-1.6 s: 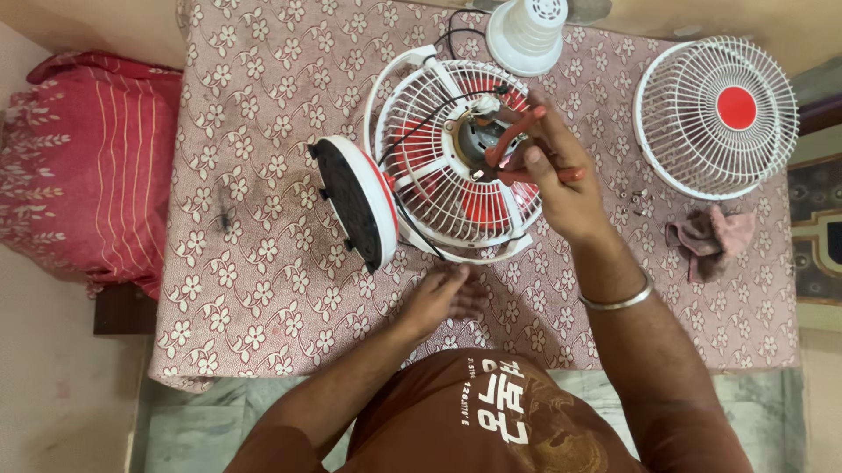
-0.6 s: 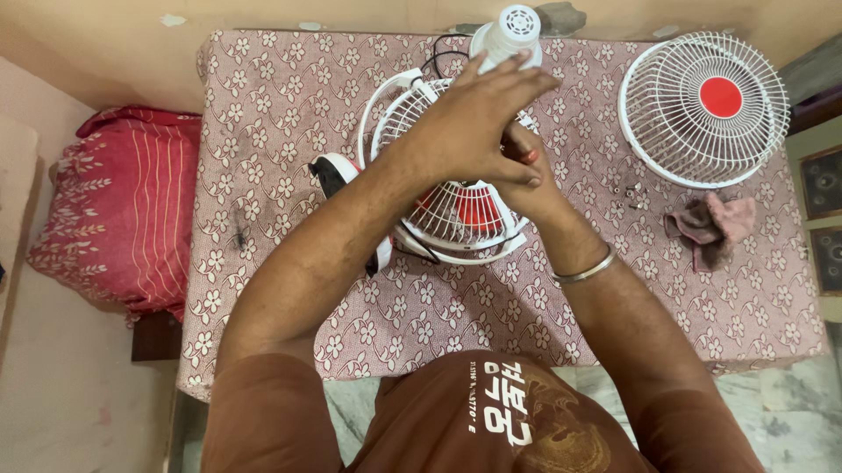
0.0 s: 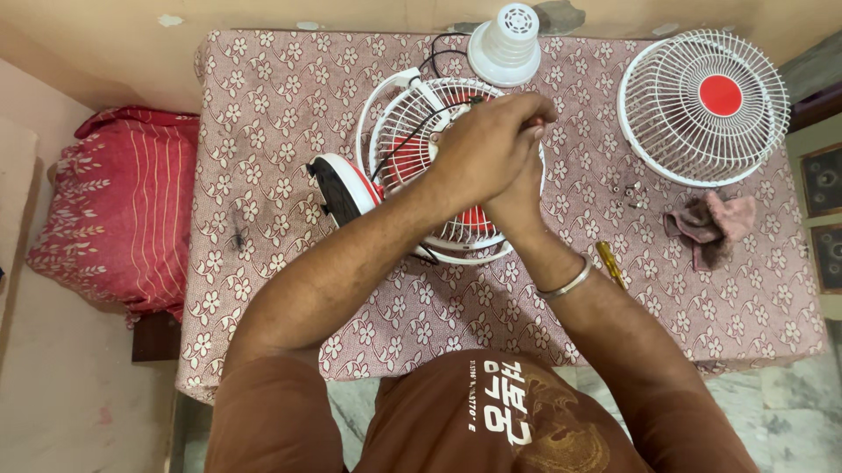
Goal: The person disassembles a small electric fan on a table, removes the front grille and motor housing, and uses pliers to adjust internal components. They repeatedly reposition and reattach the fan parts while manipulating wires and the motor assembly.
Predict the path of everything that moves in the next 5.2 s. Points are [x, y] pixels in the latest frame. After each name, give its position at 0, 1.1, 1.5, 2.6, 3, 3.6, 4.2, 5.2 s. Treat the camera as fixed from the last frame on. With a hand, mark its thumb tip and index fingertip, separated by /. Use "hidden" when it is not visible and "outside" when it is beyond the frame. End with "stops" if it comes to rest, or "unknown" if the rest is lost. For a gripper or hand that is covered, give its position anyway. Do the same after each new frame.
red-handled pliers: [533, 126] [521, 137] [517, 155] [531, 143] [522, 140] [513, 137] [527, 138] [698, 171]
left hand: [542, 130]/[546, 119] [542, 173]/[562, 125] [552, 179]/[537, 65] [543, 174]/[543, 84] [532, 157]/[553, 124] [493, 208]/[466, 160] [485, 276]/[474, 221] [491, 275]/[473, 219]
right hand: [469, 152]/[506, 115] [479, 145]/[487, 125] [472, 155]/[479, 129] [483, 148]/[488, 117] [466, 167]/[482, 125] [478, 152]/[519, 119] [501, 138]/[540, 117] [694, 157]/[715, 164]

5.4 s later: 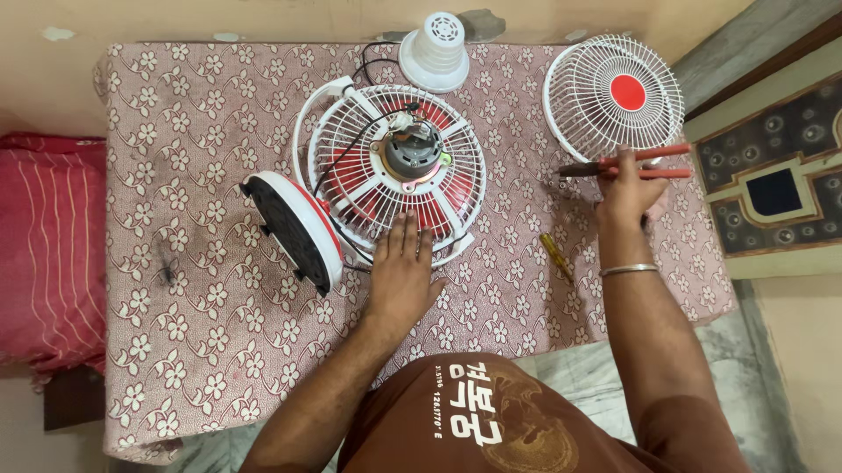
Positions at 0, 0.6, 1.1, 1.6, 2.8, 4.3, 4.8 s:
red-handled pliers: [624, 164] [613, 164] [616, 168] [617, 158] [538, 242] stops
right hand: [624, 149]/[634, 157] [616, 147]/[647, 162] [633, 141]/[664, 170] [637, 142]/[660, 163] [518, 238]/[561, 237] [525, 241]/[561, 246] [526, 241]/[562, 247]

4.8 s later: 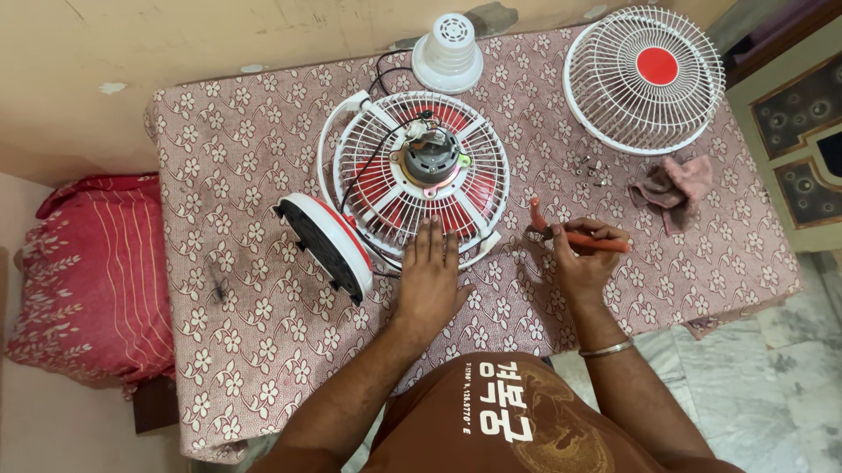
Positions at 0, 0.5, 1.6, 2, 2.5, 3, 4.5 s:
red-handled pliers: [566, 234] [561, 223] [475, 245] [489, 244] [537, 180] [572, 229] [596, 263]
white and red table fan body: [409, 184] [409, 184] [408, 188] [414, 191] [423, 191] [429, 194] [435, 200]
left hand: [473, 287]/[449, 230] [491, 296]/[469, 234] [312, 208]/[327, 210] [358, 246]/[350, 243] [490, 318]/[460, 260] [402, 287]/[387, 245] [472, 303]/[457, 279]
right hand: [557, 228]/[595, 231] [603, 209]/[596, 210] [460, 285]/[471, 268] [479, 271]/[486, 265] [517, 206]/[522, 200] [572, 214]/[602, 228] [633, 241]/[611, 267]

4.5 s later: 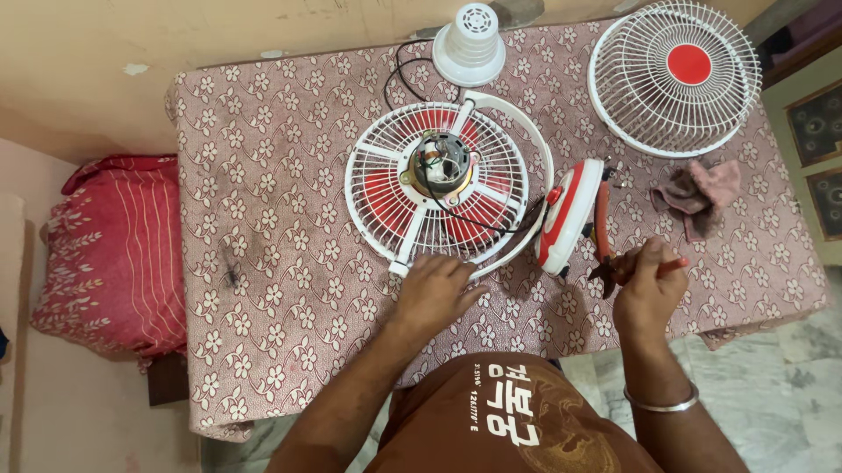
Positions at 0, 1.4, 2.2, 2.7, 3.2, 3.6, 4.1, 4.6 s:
red-handled pliers: [618, 260] [630, 269] [619, 273] [586, 268] [556, 275] [545, 269] [539, 275] [538, 212]
left hand: [487, 293]/[473, 268] [420, 274]/[423, 266] [402, 307]/[409, 289] [414, 302]/[395, 282] [418, 309]/[404, 285] [409, 306]/[403, 292] [417, 304]/[404, 281] [510, 222]/[511, 189]
right hand: [659, 239]/[634, 265] [678, 262]/[653, 286] [681, 273]/[648, 285] [643, 258]/[616, 276] [614, 269]/[588, 285] [598, 262]/[576, 274] [578, 261]/[567, 281] [594, 188]/[567, 211]

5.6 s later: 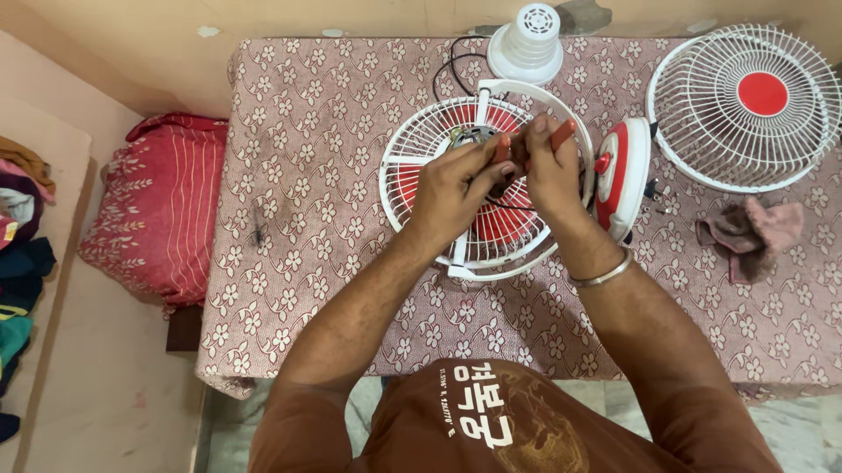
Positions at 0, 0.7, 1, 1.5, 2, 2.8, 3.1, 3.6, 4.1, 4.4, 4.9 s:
red-handled pliers: [521, 154] [510, 145] [510, 148] [519, 148] [516, 138] [496, 150] [502, 148] [529, 151] [521, 150] [517, 142] [502, 148]
left hand: [506, 171]/[504, 136] [495, 170]/[499, 164] [498, 175]/[496, 133] [529, 192]/[492, 75] [520, 166]/[507, 100] [521, 185]/[494, 116] [537, 176]/[519, 88] [537, 161]/[511, 79] [536, 199]/[500, 76] [537, 192]/[486, 83] [524, 188]/[478, 76]
right hand: [543, 120]/[527, 149] [486, 131]/[555, 71] [500, 139]/[536, 96] [505, 158]/[508, 100] [492, 152]/[528, 84] [508, 140]/[493, 131] [511, 138]/[498, 130] [488, 158]/[554, 87] [509, 176]/[510, 93] [510, 135]/[533, 86] [510, 146]/[495, 126]

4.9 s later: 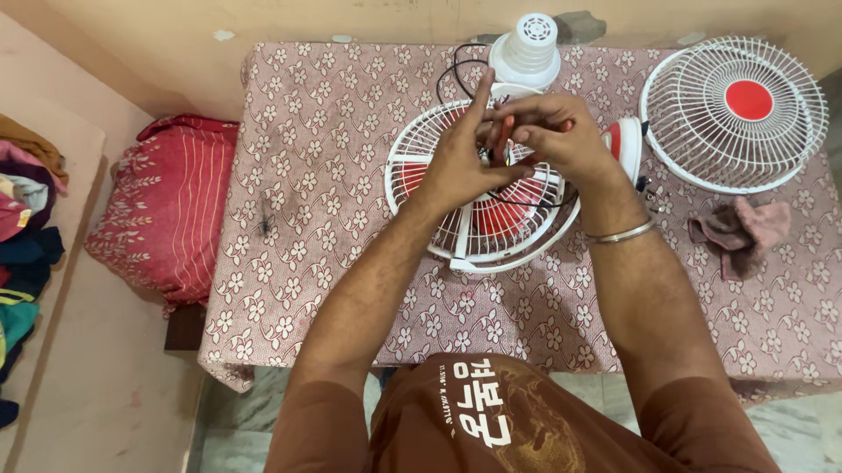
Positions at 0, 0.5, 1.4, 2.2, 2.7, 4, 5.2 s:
red-handled pliers: [508, 137] [523, 154] [519, 134] [528, 140] [524, 146] [515, 141] [512, 134]
left hand: [527, 176]/[486, 69] [529, 165]/[512, 73] [534, 185]/[500, 84] [543, 163]/[502, 85] [532, 161]/[520, 98] [548, 160]/[495, 68] [540, 170]/[488, 72]
right hand: [515, 133]/[501, 116] [528, 117]/[516, 116] [550, 107]/[529, 88] [537, 113]/[529, 97] [497, 147]/[542, 97] [521, 118]/[514, 119] [504, 140]/[524, 97]

